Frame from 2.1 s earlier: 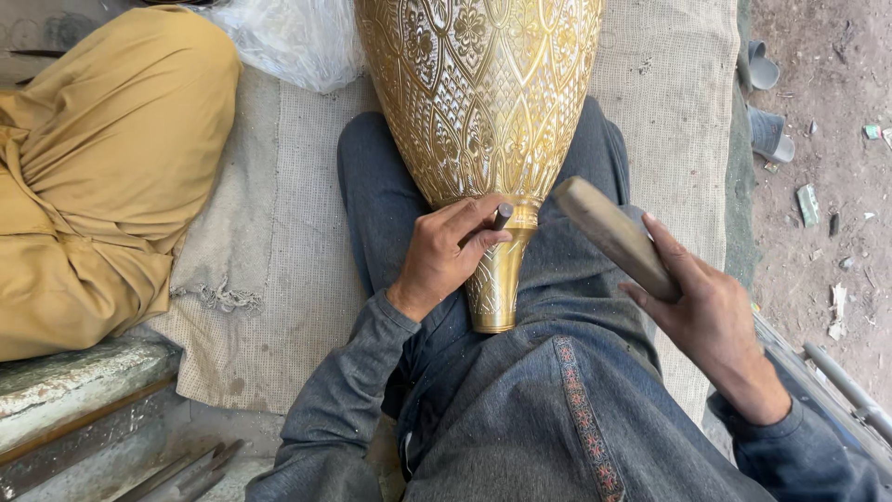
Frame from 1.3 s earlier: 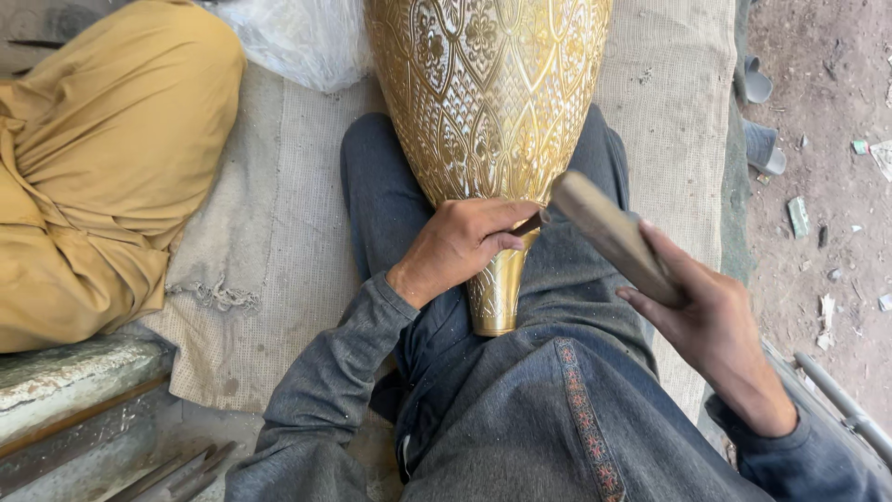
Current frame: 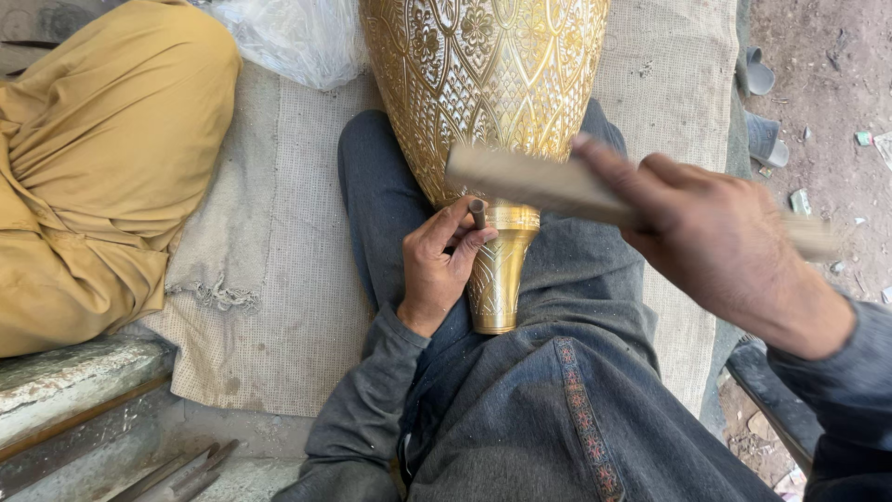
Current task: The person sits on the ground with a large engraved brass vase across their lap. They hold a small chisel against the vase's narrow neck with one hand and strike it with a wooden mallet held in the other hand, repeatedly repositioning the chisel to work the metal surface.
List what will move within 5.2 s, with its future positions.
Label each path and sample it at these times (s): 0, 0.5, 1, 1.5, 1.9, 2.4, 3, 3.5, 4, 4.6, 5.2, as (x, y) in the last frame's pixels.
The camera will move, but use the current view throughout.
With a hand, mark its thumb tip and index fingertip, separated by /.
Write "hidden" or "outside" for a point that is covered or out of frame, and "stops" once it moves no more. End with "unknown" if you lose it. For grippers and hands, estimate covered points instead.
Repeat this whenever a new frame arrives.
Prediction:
small metal chisel: (478, 216) (462, 232) (494, 222) (470, 221) (469, 224) (467, 228) (500, 225) (520, 238) (355, 230) (454, 230) (472, 227)
flat wooden mallet stick: (641, 204) (650, 204) (649, 202) (652, 209) (570, 222) (634, 202) (656, 265) (641, 289) (689, 315) (573, 287) (608, 262)
left hand: (493, 230)/(483, 196) (477, 234)/(461, 228) (506, 235)/(500, 201) (485, 233)/(467, 201) (474, 240)/(457, 240) (488, 237)/(465, 208) (505, 244)/(508, 196) (511, 257)/(532, 222) (376, 235)/(357, 216) (473, 239)/(455, 213) (486, 242)/(478, 209)
right hand: (616, 219)/(588, 148) (582, 206)/(500, 169) (629, 235)/(619, 151) (602, 214)/(566, 148) (575, 236)/(496, 195) (598, 243)/(575, 159) (619, 289)/(621, 210) (605, 312)/(643, 251) (602, 319)/(631, 262) (545, 310)/(554, 267) (580, 283)/(603, 205)

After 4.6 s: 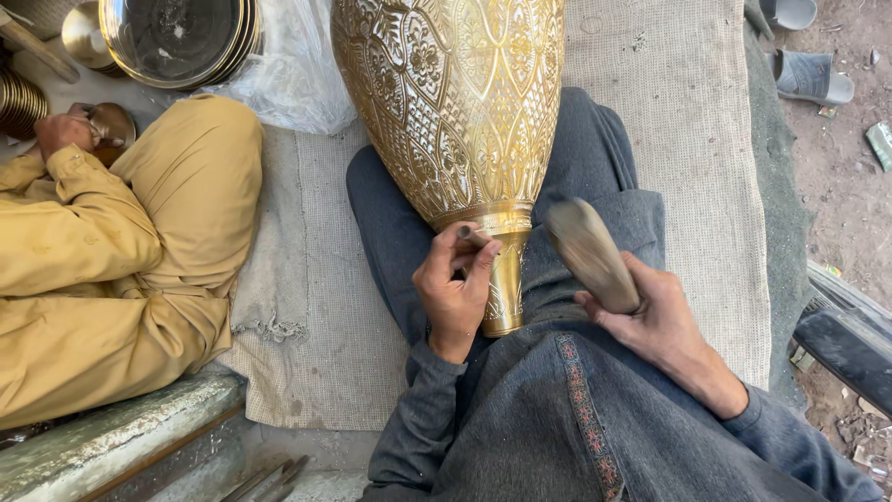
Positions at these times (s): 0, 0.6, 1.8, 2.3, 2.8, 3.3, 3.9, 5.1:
small metal chisel: (474, 237) (492, 231) (557, 222) (556, 222) (552, 223) (523, 220) stops
flat wooden mallet stick: (609, 276) (636, 245) (666, 271) (681, 272) (703, 258) (689, 248) (687, 232) (678, 235)
left hand: (494, 243)/(472, 221) (510, 243)/(495, 213) (547, 241)/(573, 207) (546, 243)/(569, 208) (541, 244)/(562, 210) (530, 240)/(529, 200) (526, 238)/(512, 200) (529, 242)/(523, 200)
right hand: (583, 303)/(586, 258) (611, 271)/(619, 188) (652, 306)/(670, 253) (651, 304)/(674, 245) (658, 296)/(684, 238) (653, 282)/(689, 202) (659, 262)/(636, 195) (659, 255)/(677, 173)

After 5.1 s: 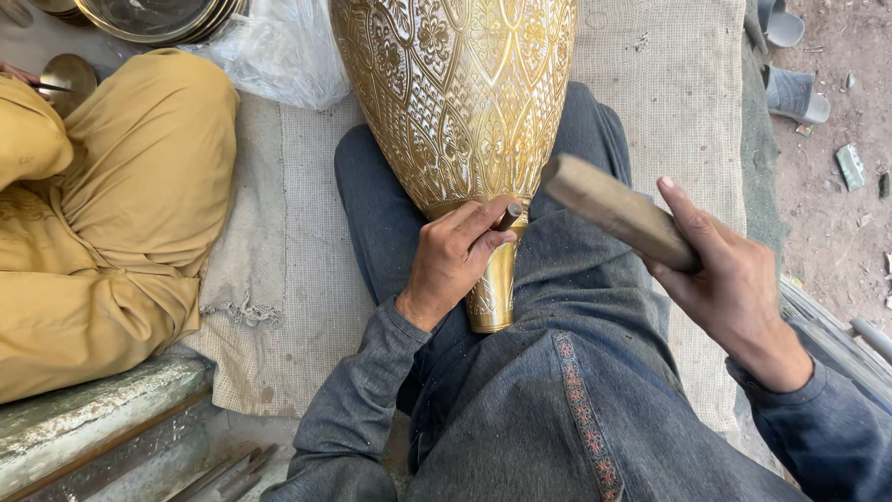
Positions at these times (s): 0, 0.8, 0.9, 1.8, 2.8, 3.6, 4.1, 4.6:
small metal chisel: (507, 218) (479, 222) (483, 224) (536, 223) (533, 230) (506, 219) (498, 221) (482, 234)
flat wooden mallet stick: (662, 240) (633, 217) (664, 236) (645, 273) (668, 263) (656, 257) (671, 237) (662, 223)
left hand: (516, 237)/(513, 195) (498, 237)/(480, 209) (498, 237)/(477, 204) (528, 240)/(544, 203) (526, 252)/(543, 215) (512, 241)/(513, 197) (508, 239)/(497, 199) (500, 239)/(475, 205)
right hand: (641, 258)/(666, 178) (618, 255)/(600, 188) (622, 254)/(601, 190) (639, 291)/(654, 228) (634, 294)/(663, 229) (633, 278)/(656, 209) (634, 259)/(617, 186) (615, 254)/(577, 187)

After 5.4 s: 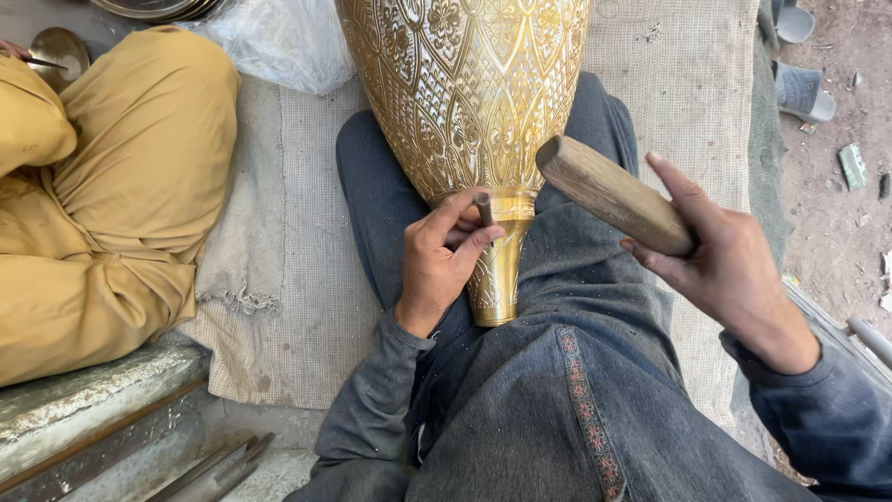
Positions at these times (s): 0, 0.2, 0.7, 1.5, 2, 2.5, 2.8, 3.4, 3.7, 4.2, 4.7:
small metal chisel: (485, 211) (503, 214) (500, 213) (489, 222) (523, 222) (529, 226) (526, 225) (486, 216) (488, 221) (495, 217) (483, 221)
flat wooden mallet stick: (658, 224) (651, 233) (655, 201) (672, 216) (678, 245) (677, 256) (661, 260) (658, 232) (645, 189) (609, 167) (614, 189)
left hand: (501, 228)/(488, 189) (510, 236)/(509, 189) (509, 235)/(501, 188) (504, 233)/(484, 192) (521, 248)/(527, 201) (521, 252)/(533, 209) (520, 251)/(531, 203) (500, 238)/(488, 195) (502, 239)/(487, 200) (508, 236)/(491, 197) (505, 236)/(480, 203)
right hand: (628, 252)/(656, 155) (627, 261)/(652, 172) (619, 241)/(626, 159) (629, 249)/(592, 173) (647, 287)/(660, 200) (639, 287)/(663, 212) (639, 291)/(648, 214) (641, 266)/(647, 185) (630, 240)/(633, 158) (601, 225)/(580, 151) (586, 225)/(546, 157)

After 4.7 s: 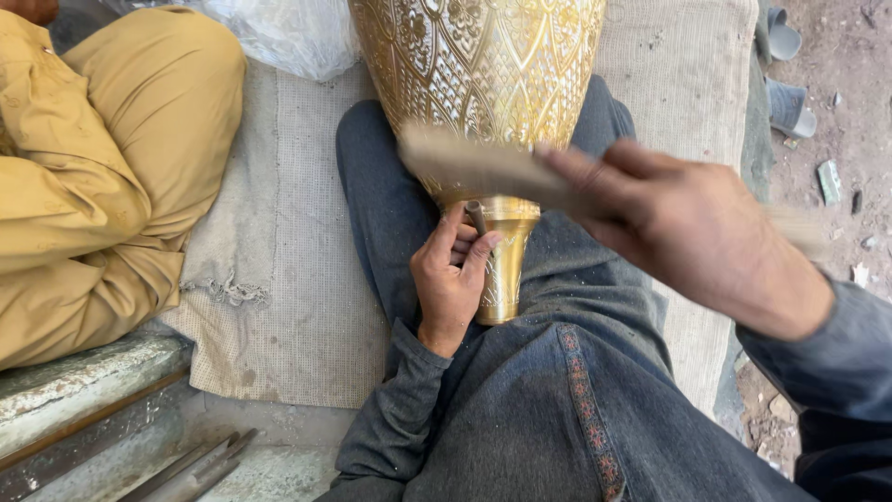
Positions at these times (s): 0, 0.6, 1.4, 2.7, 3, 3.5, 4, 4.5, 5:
small metal chisel: (478, 219) (438, 212) (489, 216) (440, 218) (444, 221) (446, 223) (446, 219) (457, 218) (477, 209)
flat wooden mallet stick: (613, 192) (660, 170) (652, 152) (550, 118) (521, 122) (568, 126) (638, 110) (650, 125) (669, 154)
left hand: (500, 235)/(475, 202) (461, 218)/(436, 193) (501, 229)/(495, 206) (465, 219)/(446, 211) (466, 221)/(448, 214) (471, 223)/(450, 212) (471, 223)/(446, 205) (479, 222)/(448, 196) (495, 222)/(477, 186)
right hand: (584, 228)/(548, 158) (616, 195)/(586, 134) (626, 190)/(592, 131) (464, 176)/(442, 166) (469, 177)/(422, 157) (476, 169)/(396, 141) (553, 146)/(474, 127) (573, 158)/(489, 126) (632, 211)/(575, 146)

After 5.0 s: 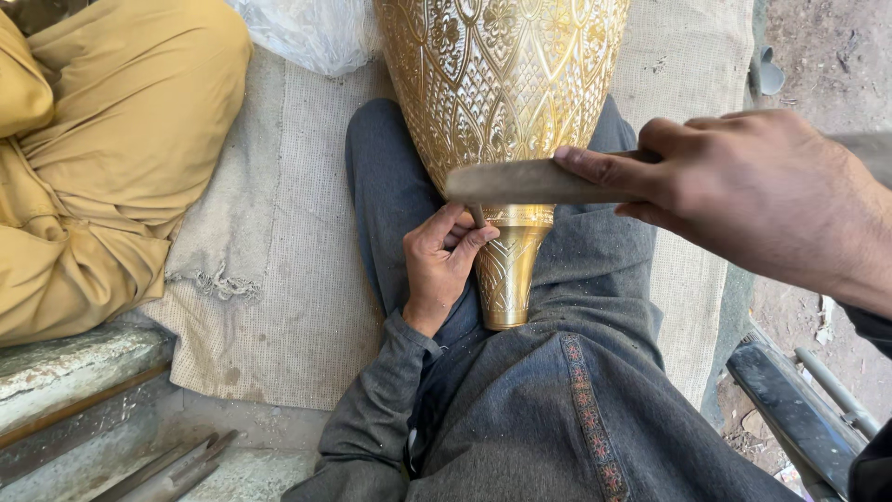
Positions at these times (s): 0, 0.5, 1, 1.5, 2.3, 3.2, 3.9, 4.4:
small metal chisel: (477, 216) (490, 229) (457, 216) (458, 218) (493, 226) (442, 233) (450, 236) (452, 235)
flat wooden mallet stick: (669, 172) (673, 222) (695, 213) (613, 162) (686, 220) (604, 125) (628, 156) (626, 147)
left hand: (493, 230)/(477, 193) (498, 240)/(496, 201) (484, 229)/(467, 199) (483, 229)/(464, 204) (501, 242)/(499, 218) (466, 237)/(440, 221) (472, 241)/(449, 222) (475, 241)/(451, 214)
right hand: (630, 225)/(579, 159) (640, 257)/(616, 177) (652, 239)/(625, 168) (600, 201)/(547, 142) (642, 251)/(605, 197) (499, 169)/(423, 142) (516, 183)/(458, 161) (545, 185)/(460, 146)

